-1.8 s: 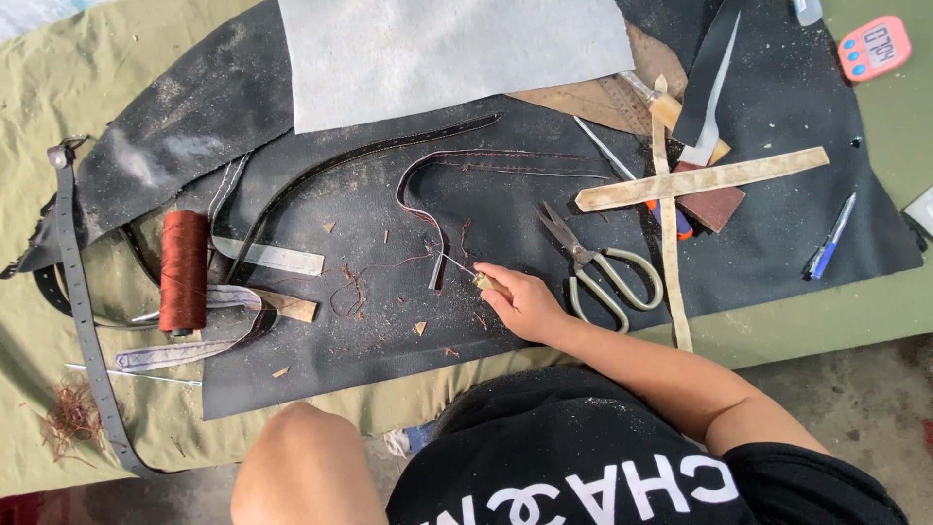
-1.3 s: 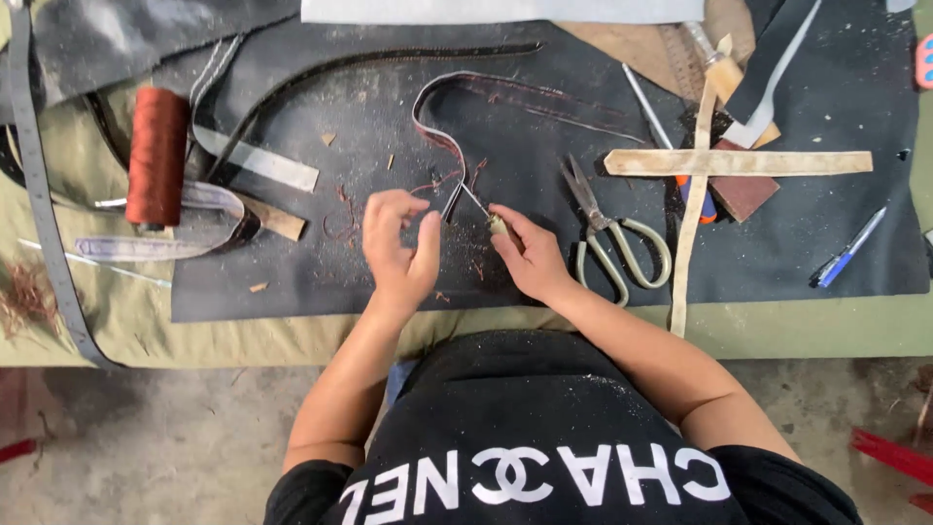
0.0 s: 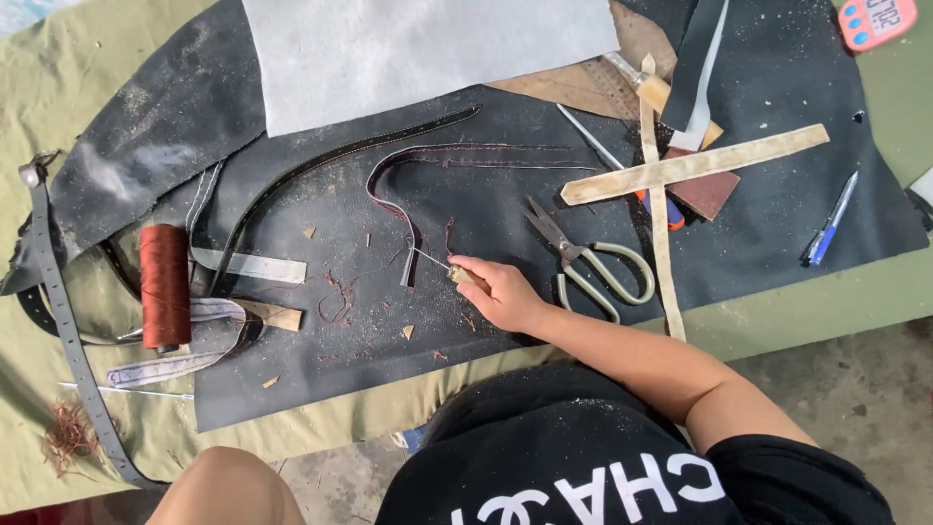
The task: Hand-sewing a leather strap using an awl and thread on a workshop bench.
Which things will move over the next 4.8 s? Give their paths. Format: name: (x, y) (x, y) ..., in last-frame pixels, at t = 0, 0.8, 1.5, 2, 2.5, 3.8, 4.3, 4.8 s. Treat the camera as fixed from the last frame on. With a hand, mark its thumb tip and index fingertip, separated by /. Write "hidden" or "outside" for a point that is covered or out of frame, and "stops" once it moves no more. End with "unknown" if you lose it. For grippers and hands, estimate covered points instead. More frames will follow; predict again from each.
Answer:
left hand: (332, 282)/(334, 272) (188, 472)/(226, 423) (389, 254)/(384, 235) unknown

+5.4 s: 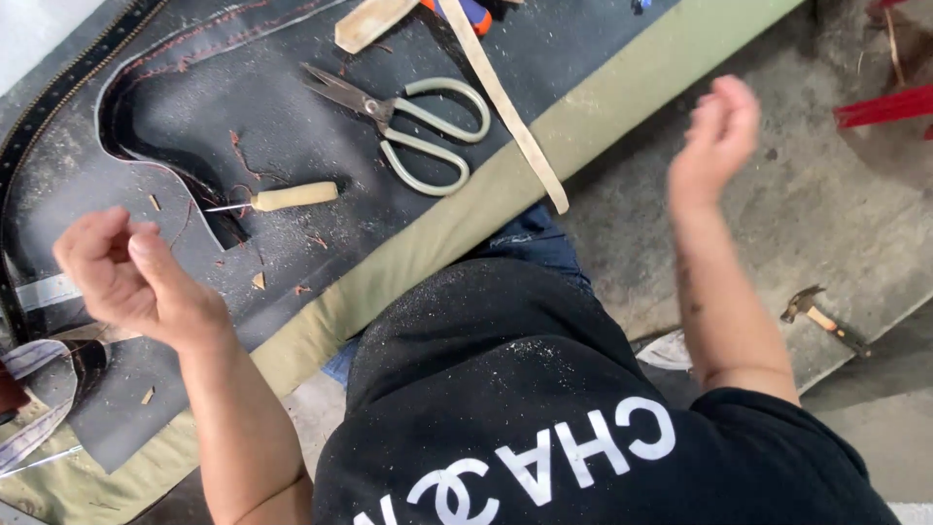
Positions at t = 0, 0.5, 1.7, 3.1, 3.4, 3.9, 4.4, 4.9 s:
wooden-handled awl: (277, 198) (277, 198) (277, 198) (277, 198) (277, 198) (273, 227) (267, 230) (275, 230)
dark leather strap with red stitching: (124, 76) (124, 76) (124, 76) (127, 76) (131, 75) (122, 108) (125, 98) (128, 100)
left hand: (133, 229)/(124, 216) (209, 221)/(199, 215) (247, 221)/(215, 202) (210, 227)/(215, 231) (220, 225)/(225, 224) (205, 230)/(202, 227) (208, 234)/(211, 231) (212, 234)/(211, 234)
right hand: (717, 103)/(718, 81) (726, 121)/(745, 98) (614, 49)/(652, 0) (604, 108)/(605, 93) (296, 249)/(270, 189) (280, 242)/(257, 215) (271, 230)/(251, 227) (278, 231)/(258, 225)

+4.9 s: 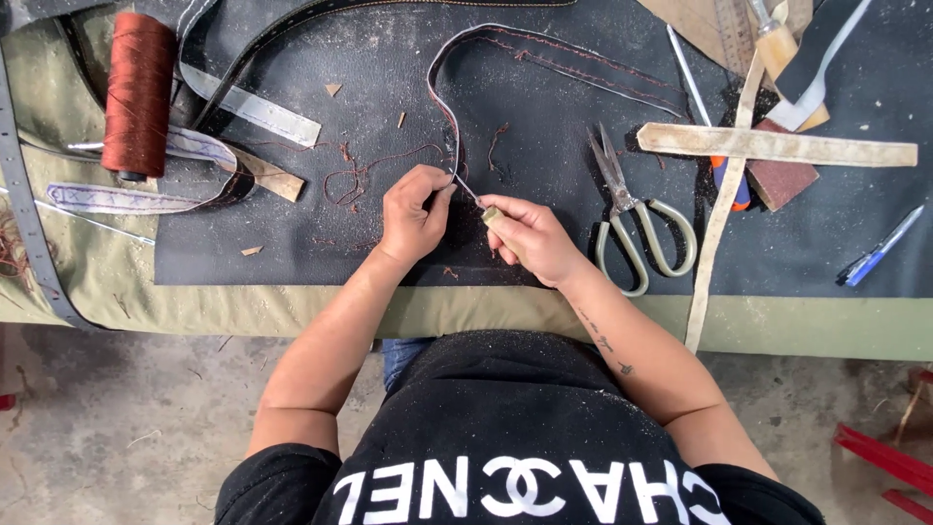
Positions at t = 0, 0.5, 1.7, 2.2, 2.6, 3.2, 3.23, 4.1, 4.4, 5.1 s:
wooden-handled awl: (491, 216) (486, 206) (489, 199) (482, 207) (491, 188) (494, 196) (494, 196) (488, 204) (494, 194) (487, 146)
dark leather strap with red stitching: (462, 36) (454, 34) (460, 30) (460, 38) (468, 45) (473, 49) (472, 46) (471, 41) (469, 44) (448, 4)
left hand: (452, 183)/(452, 182) (435, 170)/(434, 136) (461, 163)/(469, 142) (452, 168)/(452, 171) (467, 179)/(468, 177) (464, 168)/(470, 163) (463, 167)/(469, 162) (442, 145)/(448, 145) (437, 150)/(441, 147) (472, 112)/(471, 95)
right hand: (495, 219)/(479, 200) (485, 215)/(479, 186) (492, 213)/(485, 185) (483, 213)/(475, 188) (492, 193)/(482, 173) (497, 209)/(492, 177) (498, 209)/(492, 175) (489, 212)/(481, 187) (498, 205)/(492, 179) (485, 158)/(480, 119)

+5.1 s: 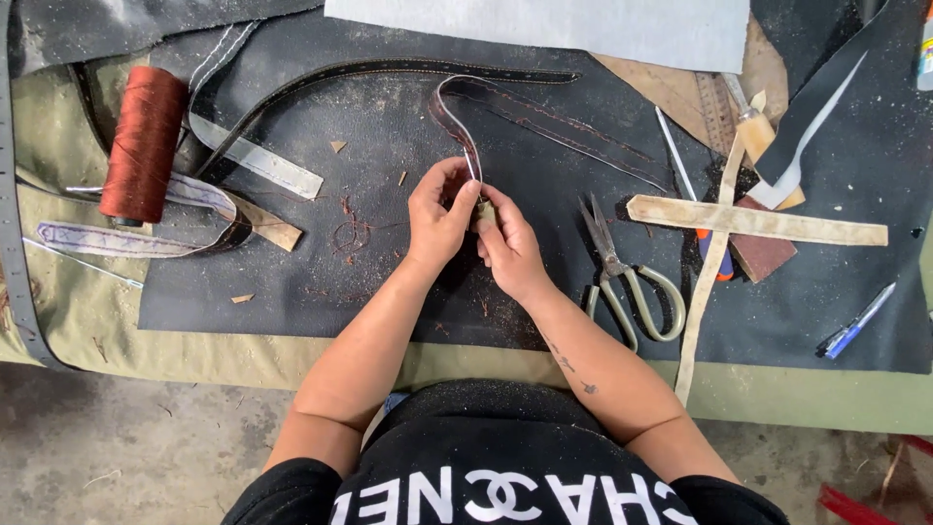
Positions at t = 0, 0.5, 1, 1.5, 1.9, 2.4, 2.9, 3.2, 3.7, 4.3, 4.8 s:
wooden-handled awl: (484, 209) (486, 209) (477, 216) (475, 217) (475, 221) (471, 222) (472, 221) (475, 219) stops
left hand: (471, 179)/(471, 162) (479, 189)/(488, 185) (460, 177)/(469, 183) (452, 170)/(462, 179) (437, 172)/(447, 170) (432, 169)/(441, 166) (433, 166)/(438, 164) (436, 170)/(441, 166) (440, 173)/(449, 164) (486, 196)/(450, 146) (459, 171)/(459, 167)
right hand: (482, 221)/(478, 184) (483, 218)/(477, 194) (475, 222)/(471, 184) (475, 226)/(469, 189) (472, 231)/(469, 195) (471, 233)/(465, 200) (472, 233)/(466, 200) (474, 231)/(468, 198) (477, 226)/(472, 193) stops

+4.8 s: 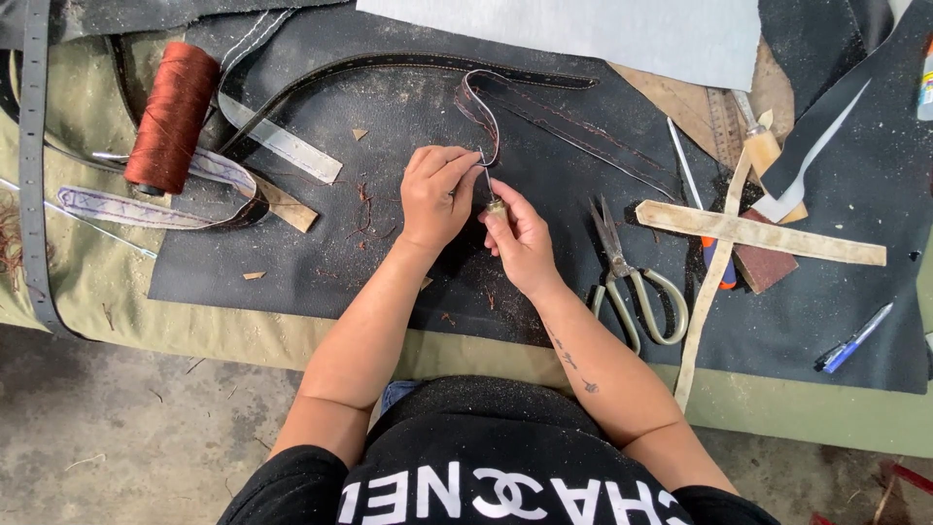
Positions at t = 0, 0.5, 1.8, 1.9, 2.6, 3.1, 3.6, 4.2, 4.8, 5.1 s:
wooden-handled awl: (496, 207) (490, 211) (487, 213) (486, 221) (504, 209) (527, 198) (498, 215) (464, 234) stops
dark leather strap with red stitching: (477, 74) (474, 77) (465, 73) (460, 67) (455, 62) (457, 62) (458, 68) (453, 62) stops
length of red thread: (364, 209) (365, 206) (363, 210) (365, 208) (460, 155) (466, 153) (465, 156) (471, 153) stops
left hand: (478, 161)/(479, 156) (457, 156)/(464, 154) (445, 150)/(451, 155) (438, 145)/(444, 153) (440, 142)/(447, 141) (442, 153)/(458, 160) (447, 157)/(457, 154) (460, 155)/(466, 153) (466, 159)/(473, 159) (469, 157)/(473, 156)
right hand: (490, 218)/(493, 184) (485, 219)/(485, 185) (481, 221)/(477, 188) (486, 224)/(476, 196) (497, 221)/(499, 190) (522, 215)/(523, 173) (474, 180)/(498, 140) (470, 165)/(466, 157) (473, 165)/(469, 162) (474, 166)/(466, 165)

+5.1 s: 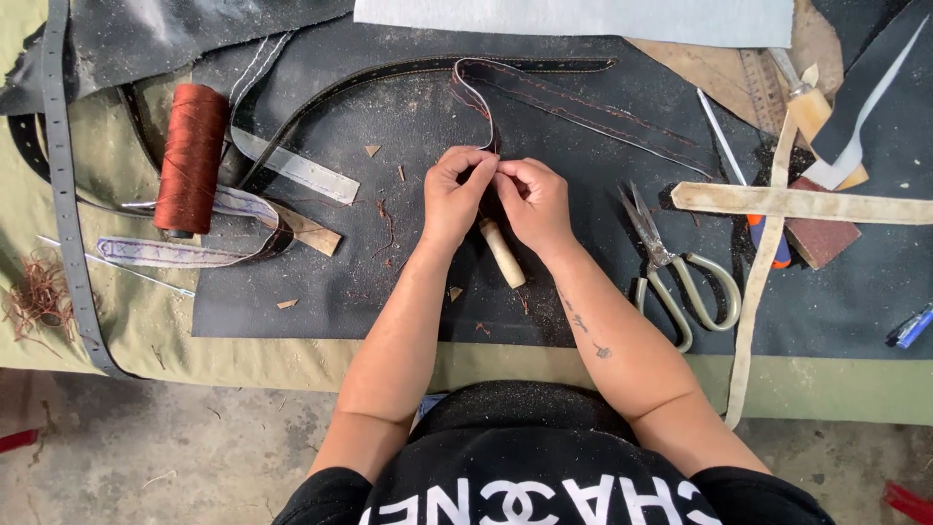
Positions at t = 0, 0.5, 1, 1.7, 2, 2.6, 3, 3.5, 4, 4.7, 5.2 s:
length of red thread: (497, 162) (502, 150) (499, 155) (494, 156) (496, 157) (487, 165) (473, 159) (488, 165) (504, 155) (506, 135) (511, 168)
left hand: (491, 162)/(495, 161) (488, 166)/(496, 159) (488, 165)/(491, 163) (494, 165)/(489, 159) (493, 165)/(488, 157) (468, 153)/(472, 153) (459, 157)/(459, 166) (484, 168)/(485, 172) (509, 191)/(499, 155) (445, 157)/(442, 144) (475, 165)/(482, 156)
right hand: (497, 172)/(489, 172) (516, 160)/(510, 144) (510, 161)/(505, 151) (505, 167)/(493, 159) (504, 169)/(493, 162) (503, 176)/(502, 161) (551, 157)/(565, 130) (484, 182)/(494, 170) (508, 164)/(506, 165) (568, 141)/(557, 145) (548, 157)/(546, 162)

